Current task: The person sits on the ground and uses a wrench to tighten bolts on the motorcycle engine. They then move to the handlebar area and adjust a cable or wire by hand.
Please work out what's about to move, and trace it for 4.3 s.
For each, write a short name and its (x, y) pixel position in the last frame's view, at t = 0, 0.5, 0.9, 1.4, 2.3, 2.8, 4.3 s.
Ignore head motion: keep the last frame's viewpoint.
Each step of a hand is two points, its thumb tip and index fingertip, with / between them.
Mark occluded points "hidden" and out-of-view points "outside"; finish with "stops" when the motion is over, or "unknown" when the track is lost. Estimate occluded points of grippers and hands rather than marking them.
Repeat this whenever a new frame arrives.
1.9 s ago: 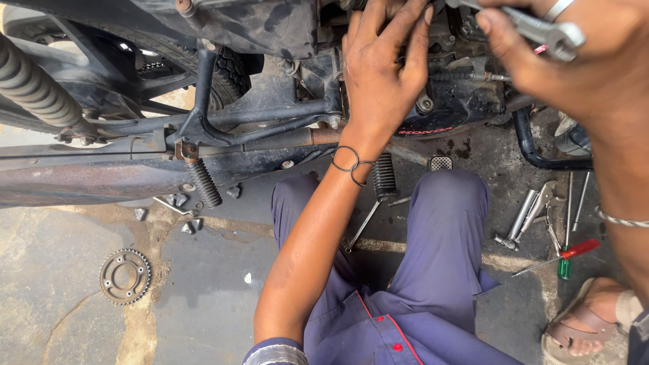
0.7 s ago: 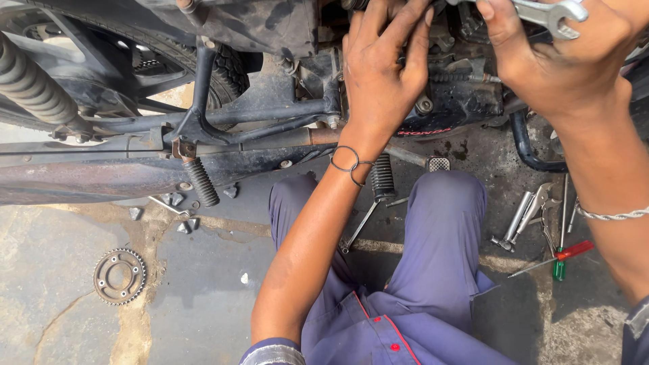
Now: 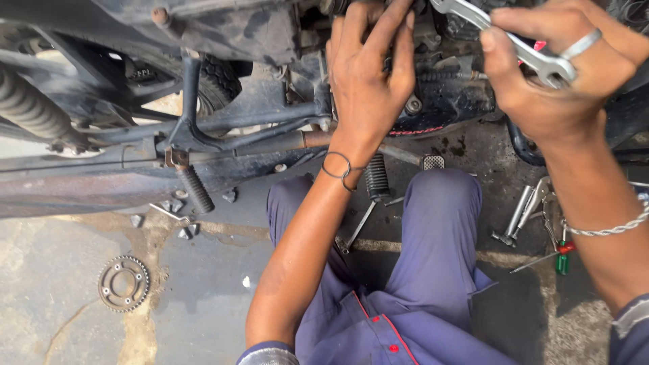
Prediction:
silver open-end wrench: (504, 39) (544, 51) (575, 61) (562, 102) (525, 139) (426, 192) (415, 191)
left hand: (409, 24)/outside (409, 24)/outside (415, 58)/(420, 13) (420, 13)/outside (424, 2)/outside (425, 13)/outside (444, 15)/outside
right hand: (508, 48)/(517, 32) (494, 16)/(504, 3) (558, 58)/(562, 59) (545, 98)/(550, 98) (510, 135)/(513, 131) (424, 183)/(421, 185) (409, 188)/(409, 187)

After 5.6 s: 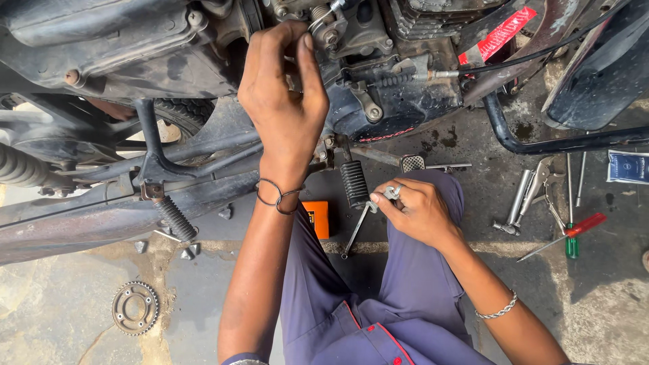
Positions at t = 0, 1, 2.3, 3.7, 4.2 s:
silver open-end wrench: (382, 199) (384, 197) (384, 198) (471, 217) hidden
left hand: (303, 41)/(297, 30) (318, 64)/(307, 27) (362, 59)/(332, 8) (372, 3)/outside outside
right hand: (375, 197)/(377, 195) (375, 196)/(379, 194) (374, 196)/(378, 195) (465, 205)/(466, 211) (423, 220)/(426, 220)

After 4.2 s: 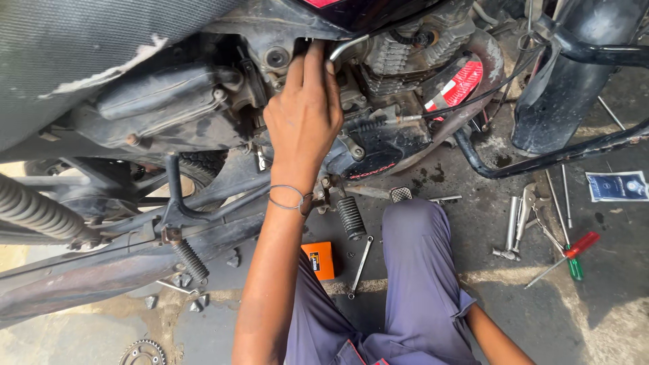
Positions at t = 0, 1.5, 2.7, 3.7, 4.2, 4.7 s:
left hand: (335, 68)/(319, 46) (324, 97)/(320, 88) outside outside unknown
right hand: (422, 253)/(426, 254) (476, 258)/(491, 243) outside unknown

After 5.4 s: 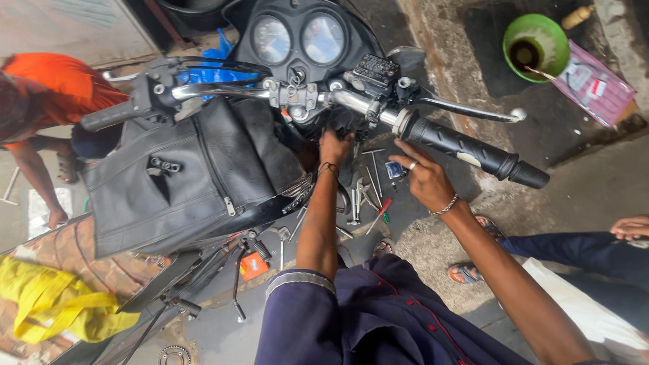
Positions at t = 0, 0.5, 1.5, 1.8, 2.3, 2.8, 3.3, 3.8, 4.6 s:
black throttle housing with cable: (371, 168) (355, 184) (360, 180) (349, 194) (349, 188) (348, 186) (346, 184) (344, 190) (351, 182)
left hand: (354, 136)/(333, 126) (365, 189)/(359, 176) (365, 180)/(367, 177) (320, 178)/(352, 184) (373, 183)/(358, 178) (369, 178)/(354, 175) (369, 176)/(353, 177) (317, 170)/(351, 181) (325, 163)/(356, 169)
right hand: (415, 168)/(393, 157) (385, 165)/(374, 152) (375, 159)/(371, 162) (383, 153)/(379, 155) (380, 150)/(374, 152) (377, 149)/(372, 150) (376, 148)/(371, 149) (376, 151)/(372, 151) (373, 164)/(369, 152)

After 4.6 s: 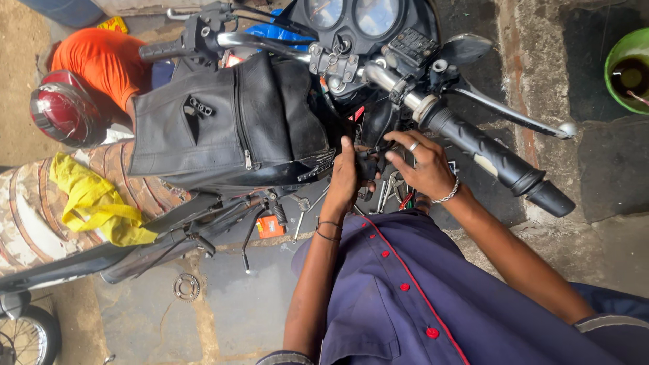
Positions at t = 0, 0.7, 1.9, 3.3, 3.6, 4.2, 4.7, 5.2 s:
black throttle housing with cable: (366, 165) (366, 160) (359, 155) (366, 151) (371, 152) (350, 169) (353, 173) (393, 180)
left hand: (344, 139)/(376, 154) (340, 129)/(374, 146) (329, 131)/(360, 154) (350, 136)/(357, 148) (355, 137)/(361, 151) (341, 154)/(353, 160) (333, 151)/(357, 155) (385, 173)/(392, 172)
right hand: (393, 152)/(392, 138) (382, 149)/(379, 140) (384, 149)/(382, 140) (382, 163)/(379, 146) (387, 153)/(386, 148) (388, 181)/(385, 172) (391, 197)/(387, 190) (454, 235)/(450, 229)

